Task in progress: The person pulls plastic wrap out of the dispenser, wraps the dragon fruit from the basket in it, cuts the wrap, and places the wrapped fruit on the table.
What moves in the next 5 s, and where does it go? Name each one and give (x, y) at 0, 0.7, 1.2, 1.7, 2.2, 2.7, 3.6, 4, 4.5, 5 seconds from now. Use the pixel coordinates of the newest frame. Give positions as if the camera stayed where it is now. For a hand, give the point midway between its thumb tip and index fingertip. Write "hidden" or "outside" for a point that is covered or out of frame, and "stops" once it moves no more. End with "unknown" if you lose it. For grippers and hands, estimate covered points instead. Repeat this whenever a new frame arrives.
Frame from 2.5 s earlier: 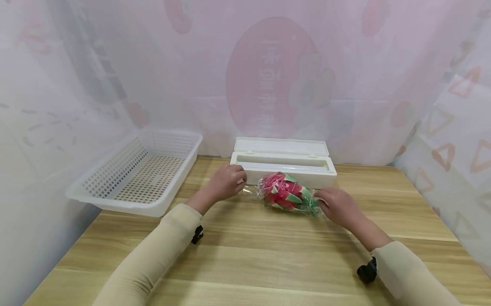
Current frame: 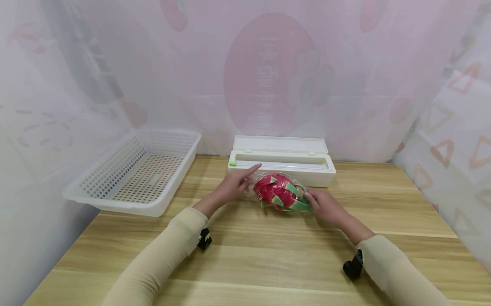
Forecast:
left hand: (251, 173) (253, 187) (254, 185) (251, 184) (248, 190) stops
right hand: (295, 193) (296, 192) (300, 201) (304, 194) (304, 195) (302, 191) (302, 201) stops

